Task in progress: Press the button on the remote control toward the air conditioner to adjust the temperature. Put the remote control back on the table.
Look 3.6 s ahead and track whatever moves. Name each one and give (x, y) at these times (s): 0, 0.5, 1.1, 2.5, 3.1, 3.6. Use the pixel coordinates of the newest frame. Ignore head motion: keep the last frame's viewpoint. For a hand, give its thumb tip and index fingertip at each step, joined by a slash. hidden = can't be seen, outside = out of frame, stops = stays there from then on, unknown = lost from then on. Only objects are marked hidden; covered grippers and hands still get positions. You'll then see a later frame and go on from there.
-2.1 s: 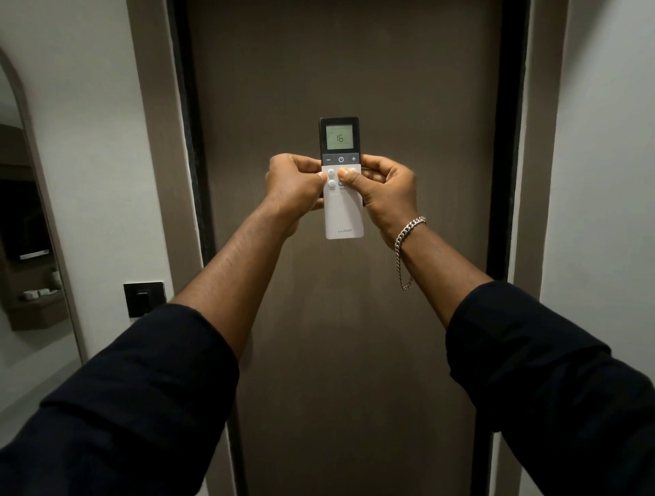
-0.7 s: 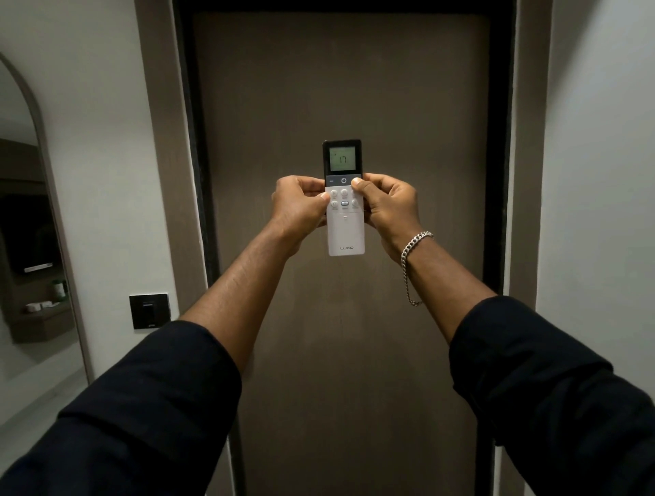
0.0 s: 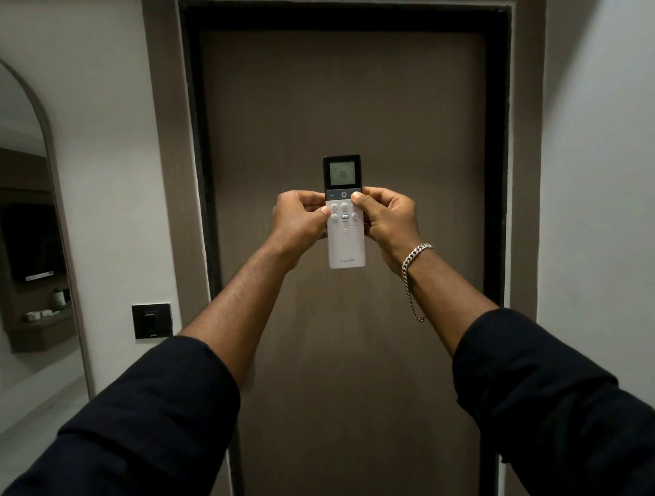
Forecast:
white and black air conditioner remote: (345, 212) (343, 213) (345, 213) (436, 339) outside outside
left hand: (331, 207)/(330, 201) (329, 207)/(332, 201) (331, 208)/(334, 201) (426, 340)/(430, 333) outside outside
right hand: (355, 197)/(357, 196) (355, 199)/(356, 197) (356, 198)/(358, 195) (446, 342)/(454, 326) outside outside

